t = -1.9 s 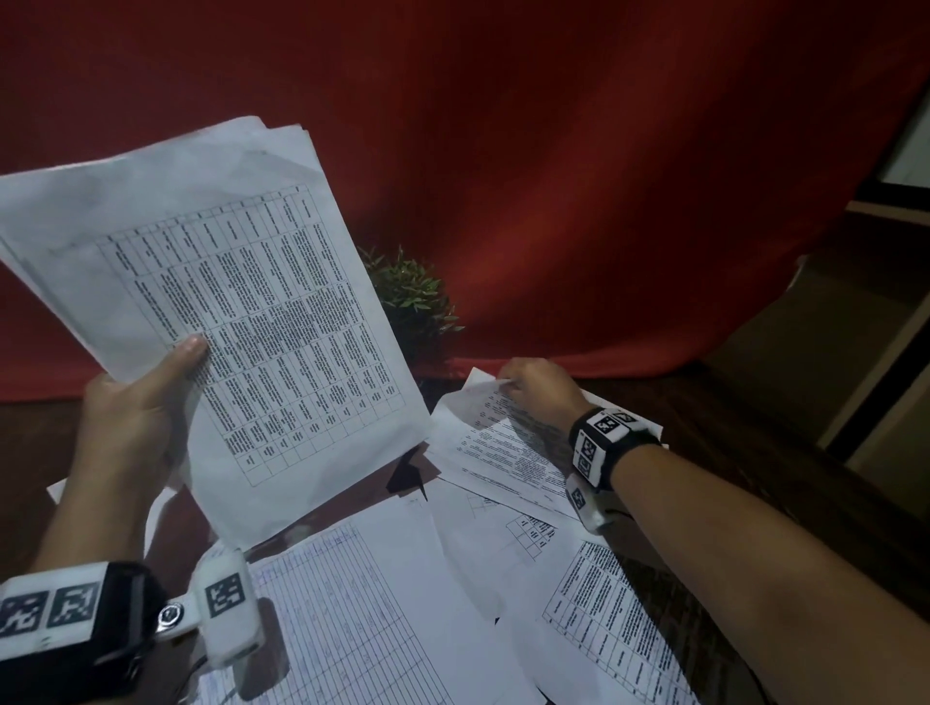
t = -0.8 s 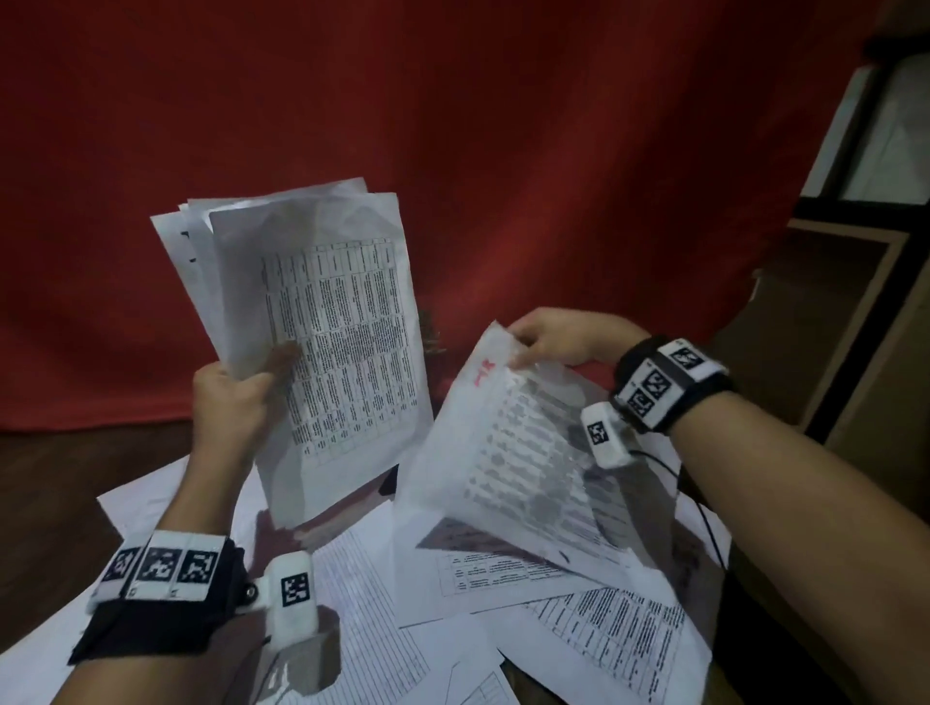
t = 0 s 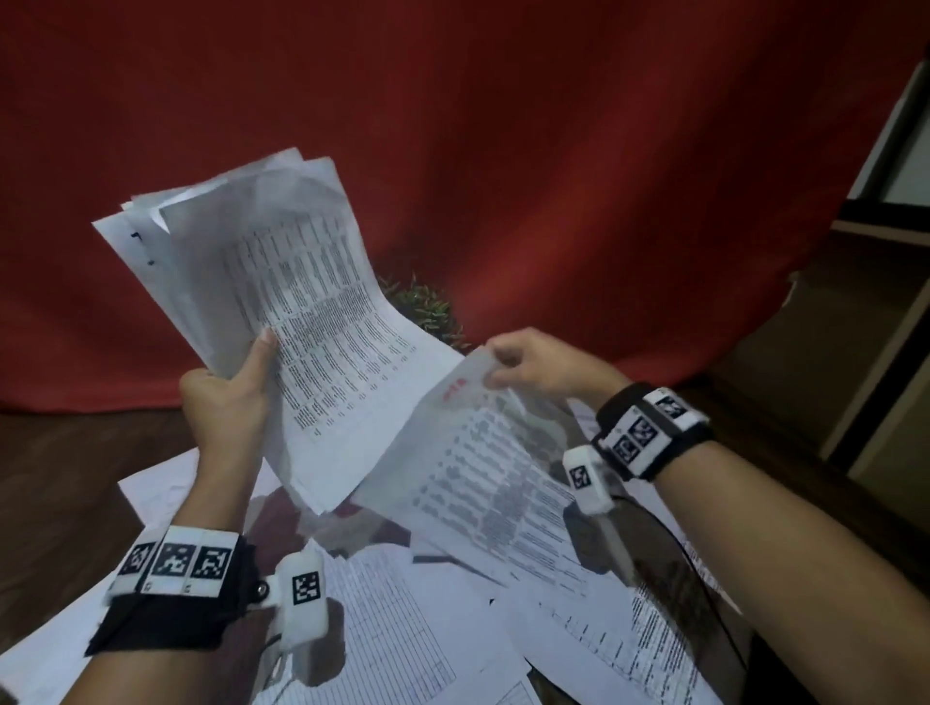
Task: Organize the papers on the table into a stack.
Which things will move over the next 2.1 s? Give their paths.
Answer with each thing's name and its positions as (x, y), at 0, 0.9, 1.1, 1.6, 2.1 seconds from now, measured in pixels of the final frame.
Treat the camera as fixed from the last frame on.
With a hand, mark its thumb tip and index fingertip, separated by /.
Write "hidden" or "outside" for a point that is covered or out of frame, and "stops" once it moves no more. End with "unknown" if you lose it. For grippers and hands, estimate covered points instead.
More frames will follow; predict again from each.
stack of printed papers: (298, 327) (438, 369) (488, 384) (501, 357) (489, 388)
sheets marked HR: (494, 487) (509, 365) (507, 383) (504, 358) (489, 388)
left hand: (270, 325)/(270, 344) (426, 309)/(433, 327) (457, 329)/(454, 339) (468, 344)/(450, 315) (425, 313)/(404, 304)
right hand: (490, 378)/(502, 378) (601, 291)/(601, 281) (591, 308)/(592, 308) (584, 313)/(577, 306) (575, 320)/(580, 314)

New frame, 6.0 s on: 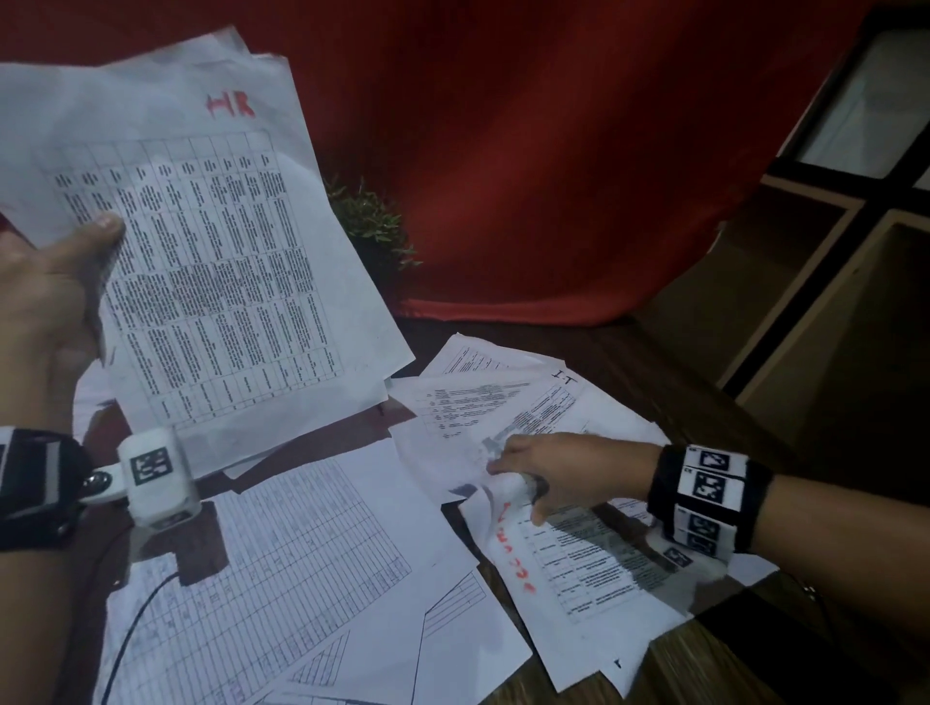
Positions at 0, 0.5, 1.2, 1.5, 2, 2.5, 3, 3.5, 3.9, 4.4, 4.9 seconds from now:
stack of printed papers: hidden (246, 296) (428, 284) (453, 306) (460, 321) (459, 300) (263, 253) (208, 212) (219, 211) (205, 218) (191, 220)
sheets marked SECURITY: (581, 552) (567, 483) (454, 286) (471, 302) (480, 316) (475, 295) (272, 250) (212, 208) (221, 206) (203, 212) (187, 215)
sheets marked IT: hidden hidden hidden hidden hidden (518, 451) (546, 455) (508, 449) (479, 446) (464, 442) (466, 441)
right hand: (535, 515)/(490, 466) (524, 406)/(542, 402) (530, 221)/(528, 200) (533, 239)/(533, 228) (544, 253)/(573, 225) (523, 304)/(516, 283) (536, 395)/(539, 390) (473, 408)/(471, 390) (442, 399)/(440, 381) (450, 380)/(440, 390) (398, 449)/(389, 456)

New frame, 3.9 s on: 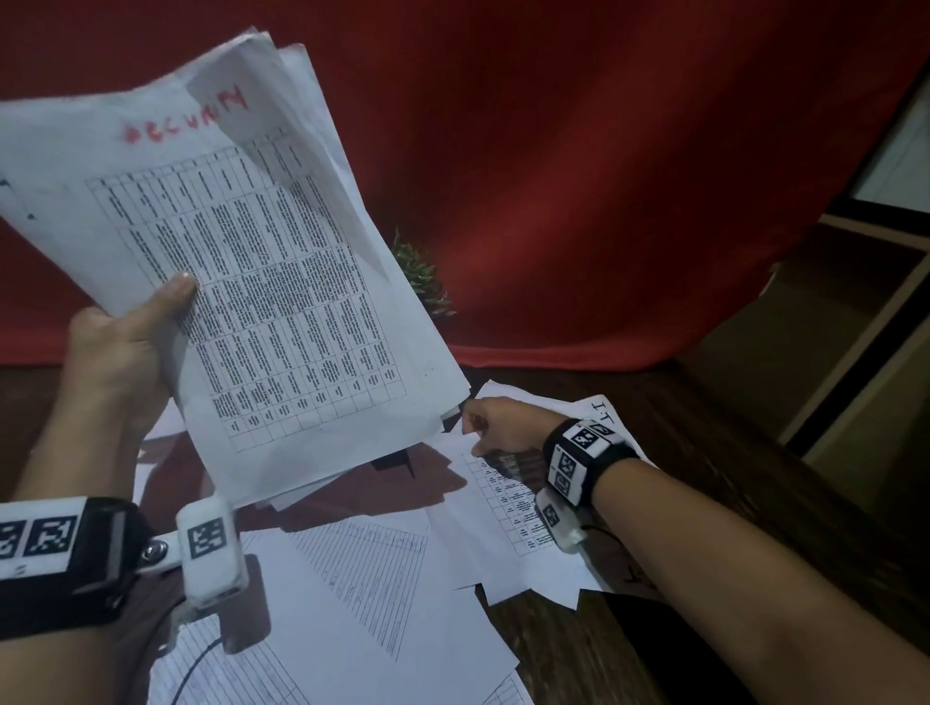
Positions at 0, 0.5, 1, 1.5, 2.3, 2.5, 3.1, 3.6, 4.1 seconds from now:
stack of printed papers: (254, 276) (240, 282) (226, 285) (232, 287) (212, 285) (212, 284) (200, 299) (343, 307) (463, 332)
sheets marked SECURITY: (254, 276) (240, 282) (226, 285) (232, 287) (212, 285) (212, 284) (200, 299) (343, 307) hidden
sheets marked IT: (516, 516) (500, 513) (504, 522) (499, 521) (486, 534) (490, 528) (482, 486) (487, 360) (506, 335)
left hand: (192, 276)/(194, 272) (185, 279)/(184, 270) (174, 282)/(169, 273) (155, 279)/(171, 274) (135, 278)/(155, 280) (133, 281)/(148, 281) (142, 281)/(138, 278) (329, 290)/(326, 292) (409, 282)/(411, 301)
right hand: (475, 457)/(473, 437) (484, 436)/(473, 448) (429, 521)/(419, 528) (506, 452)/(538, 458) (513, 465)/(528, 460) (515, 460)/(527, 462) (523, 423)/(512, 407) (526, 288)/(535, 252) (556, 276)/(564, 270)

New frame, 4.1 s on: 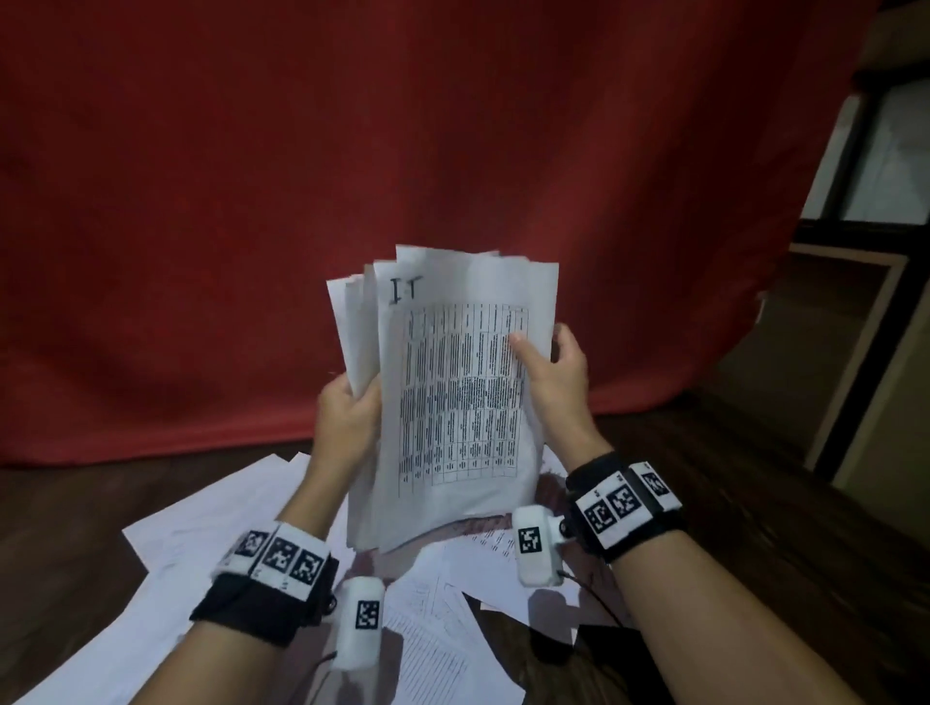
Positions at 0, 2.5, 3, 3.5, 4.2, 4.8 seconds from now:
stack of printed papers: (443, 395) hidden hidden (268, 392) (387, 423) (430, 461)
sheets marked IT: (458, 395) hidden hidden (268, 392) (387, 416) (370, 380)
creased sheets with printed table: (509, 570) hidden hidden (523, 433) (440, 380) (465, 441)

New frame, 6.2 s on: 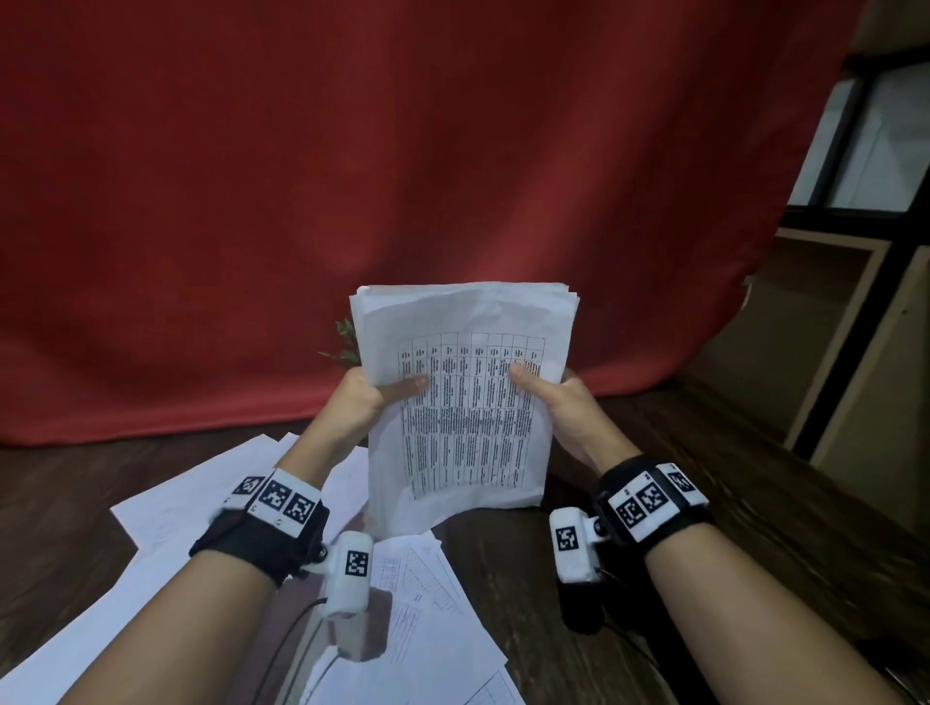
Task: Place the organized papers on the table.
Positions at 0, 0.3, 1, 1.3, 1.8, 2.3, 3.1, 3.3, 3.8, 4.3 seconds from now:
stack of printed papers: (464, 404) (457, 415) (503, 359) (500, 350) (493, 350) (490, 352) (513, 353) (502, 357) (508, 373) (521, 374)
stock card sheets: (281, 696) (281, 696) (281, 696) outside (310, 618) (254, 616) (276, 581) (287, 576) (211, 417) (143, 524)
left hand: (435, 376)/(427, 362) (427, 386)/(423, 381) (226, 618)/(239, 559) (264, 566)/(238, 541) (352, 544)/(339, 512) (156, 586)/(125, 590) (231, 470)/(222, 477) (229, 464)/(232, 468) (136, 345)/(123, 339) outside
right hand: (512, 369)/(506, 360) (499, 403)/(491, 396) (527, 361)/(525, 359) (528, 361)/(527, 357) (527, 358)/(525, 353) (537, 352)/(531, 349) (554, 354)/(550, 353) (539, 361)/(535, 360) (540, 360)/(537, 362) (545, 355)/(545, 362)

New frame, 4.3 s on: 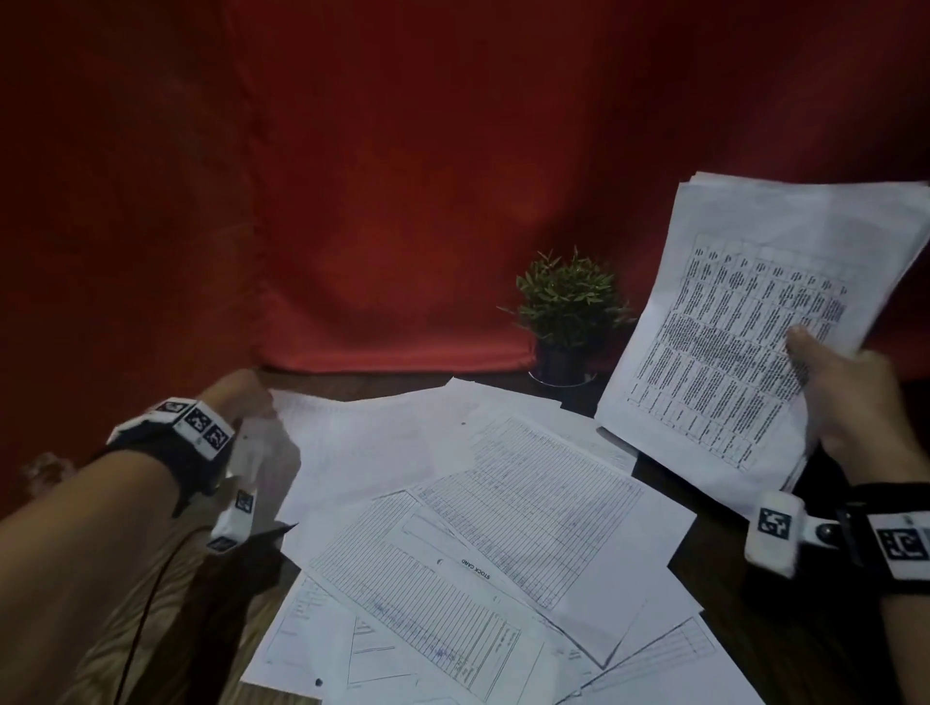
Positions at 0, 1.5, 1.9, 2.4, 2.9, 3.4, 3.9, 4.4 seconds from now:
stack of printed papers: (744, 342) (724, 345) (723, 345) (706, 314) (695, 444) (587, 391) (597, 354) (612, 376)
stock card sheets: (356, 443) (412, 453) (391, 424) (402, 204) (593, 383) (590, 394) (598, 350) (611, 375)
left hand: (265, 416)/(261, 408) (413, 414)/(409, 399) (397, 370)/(389, 365) (345, 162)/(356, 133) (523, 298)/(503, 286) (534, 317)/(498, 296) (535, 287)/(542, 287) (562, 408)/(563, 387)
right hand: (788, 318)/(782, 329) (790, 342)/(782, 344) (780, 330)/(770, 336) (744, 300)/(736, 302) (653, 332)/(635, 338) (687, 338)/(681, 319) (668, 307)/(661, 290) (668, 393)/(655, 376)

